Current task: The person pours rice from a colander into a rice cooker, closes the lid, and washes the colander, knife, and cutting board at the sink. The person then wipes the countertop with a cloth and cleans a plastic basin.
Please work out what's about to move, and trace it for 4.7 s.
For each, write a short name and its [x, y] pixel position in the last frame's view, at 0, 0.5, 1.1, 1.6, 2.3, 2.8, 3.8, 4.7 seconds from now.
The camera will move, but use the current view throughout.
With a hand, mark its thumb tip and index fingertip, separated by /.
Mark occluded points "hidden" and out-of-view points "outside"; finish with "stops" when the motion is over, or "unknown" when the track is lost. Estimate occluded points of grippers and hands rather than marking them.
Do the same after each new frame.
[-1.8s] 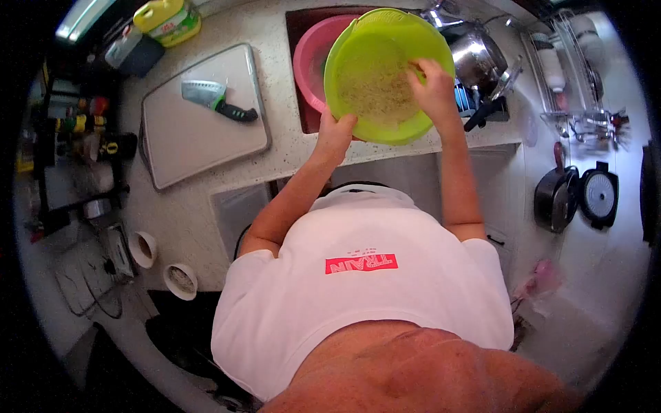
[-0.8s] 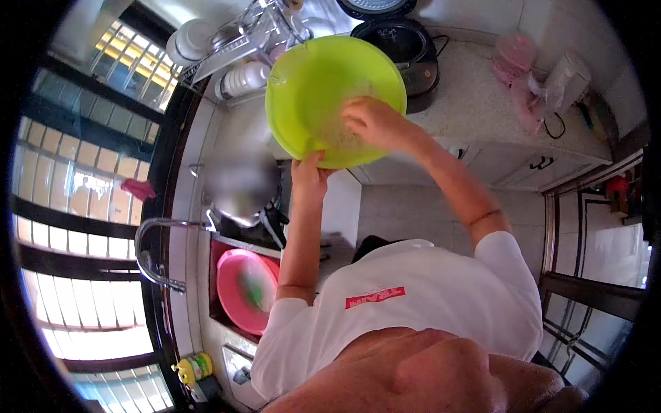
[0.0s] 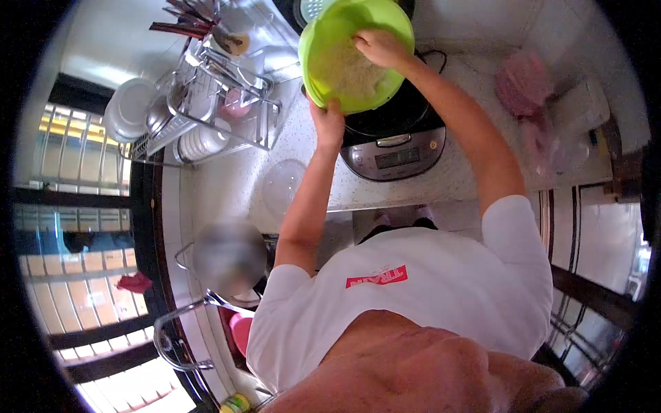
lime green plastic colander bowl: [355, 55] [367, 59] [368, 59] [366, 59] [364, 58] [371, 53] [366, 52] [352, 53]
washed white rice: [353, 70] [376, 100] [373, 101] [373, 100] [375, 89] [383, 108] [390, 114] [390, 114]
left hand: [334, 99]/[325, 84] [337, 98]/[325, 83] [340, 98]/[333, 84] [336, 100]/[328, 84] [333, 103]/[314, 79] [341, 96]/[318, 68] [340, 96]/[318, 74] [329, 98]/[317, 85]
right hand: [356, 43]/[356, 40] [358, 83]/[361, 82] [343, 90]/[340, 86] [350, 78]/[349, 76] [367, 50]/[371, 43] [346, 79]/[344, 65] [359, 81]/[351, 73] [374, 91]/[364, 87]

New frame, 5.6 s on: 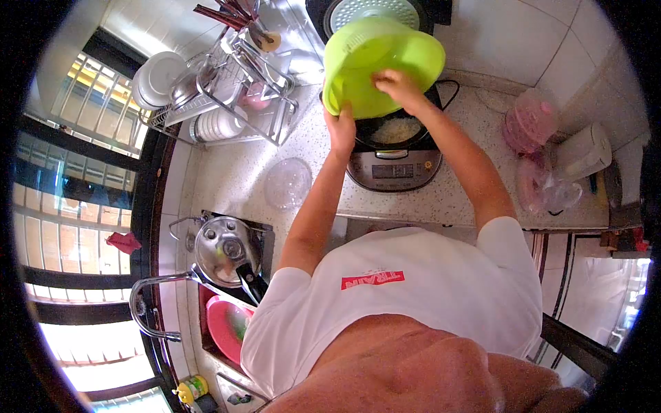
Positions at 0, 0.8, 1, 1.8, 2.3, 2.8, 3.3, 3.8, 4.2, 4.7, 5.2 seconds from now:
lime green plastic colander bowl: [382, 65] [335, 68] [331, 67] [312, 75] [308, 79] [305, 77] [286, 87] [279, 102] [290, 98] [275, 164] [262, 220]
left hand: [347, 102]/[338, 88] [322, 110]/[312, 96] [325, 110]/[314, 98] [322, 117]/[311, 107] [326, 122]/[314, 114] [319, 120]/[301, 115] [305, 127]/[289, 121] [296, 141]/[284, 131] [305, 138]/[293, 129] [292, 206]/[282, 200] [276, 256]/[269, 248]
right hand: [377, 84]/[373, 80] [388, 75]/[393, 90] [387, 71]/[386, 81] [372, 93]/[376, 102] [374, 81]/[377, 92] [363, 83]/[371, 95] [388, 137]/[389, 139] [367, 65]/[367, 70] [369, 56]/[370, 67] [379, 42]/[385, 70] [270, 157]/[283, 156]

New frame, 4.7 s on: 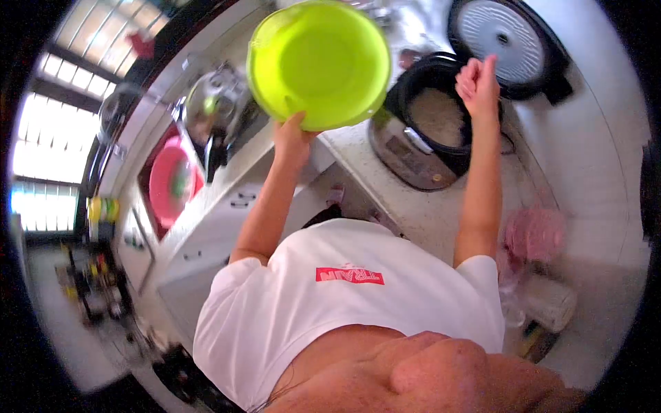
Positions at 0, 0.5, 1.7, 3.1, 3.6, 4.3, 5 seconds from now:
lime green plastic colander bowl: [319, 65] [268, 101] [132, 123] [164, 87] [159, 94] [162, 95] [165, 94]
small chrome tap handle: hidden hidden [176, 70] [205, 65] [211, 67] stops
left hand: [302, 110]/[298, 99] [254, 140]/[253, 130] [122, 149]/[131, 139] [151, 101]/[159, 102] [146, 104]/[151, 113] [139, 99]/[152, 100] [133, 91]/[145, 104]
right hand: [493, 56]/[476, 78] [321, 54]/[332, 63] [154, 97]/[158, 94] [197, 61]/[203, 62] [208, 83]/[212, 78] [244, 96]/[249, 92] [252, 96]/[258, 94]

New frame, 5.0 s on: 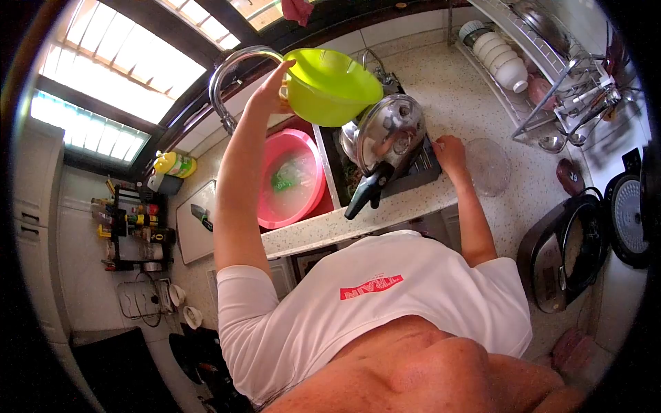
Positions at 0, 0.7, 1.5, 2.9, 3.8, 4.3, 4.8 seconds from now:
left hand: [290, 62]/[294, 83] [299, 67]/[306, 78] [331, 97]/[304, 102] [327, 98]/[304, 105] [290, 92]/[302, 96] [299, 98]/[307, 97] [303, 100]/[311, 95]
right hand: [435, 144]/[439, 143] [429, 143]/[433, 143] [419, 115]/[422, 114] unknown

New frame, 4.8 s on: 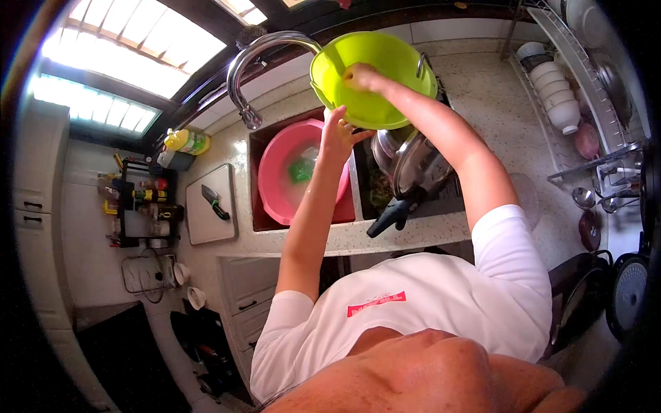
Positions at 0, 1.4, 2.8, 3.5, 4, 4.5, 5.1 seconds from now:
lime green plastic colander bowl: [374, 80] [379, 85] [380, 92] stops
right hand: [344, 83]/[345, 81] [391, 105]/[387, 101] [439, 83]/[440, 82] stops

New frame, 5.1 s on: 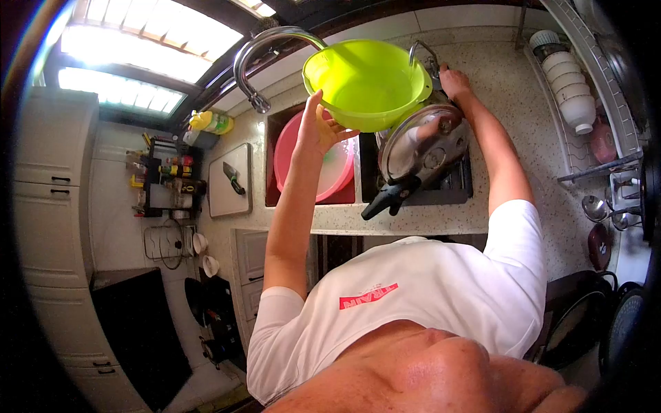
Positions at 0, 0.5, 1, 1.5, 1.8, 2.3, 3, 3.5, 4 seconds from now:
lime green plastic colander bowl: [367, 85] [365, 86] [344, 98] [298, 140] [305, 139] [458, 209] [597, 327] [602, 340] [596, 361]
left hand: [318, 92]/[342, 98] [316, 94]/[339, 98] [293, 98]/[318, 105] [264, 176]/[284, 154] [272, 180]/[286, 159] [384, 202]/[420, 189] [583, 322]/[591, 302] [588, 350]/[618, 301] unknown
right hand: [445, 74]/[447, 70] [445, 73]/[448, 70] [438, 66]/[448, 68] [330, 96]/[331, 84] [269, 210]/[278, 183] [459, 213]/[470, 188] [571, 323]/[573, 311] [600, 300]/[601, 289] [589, 323]/[590, 315]

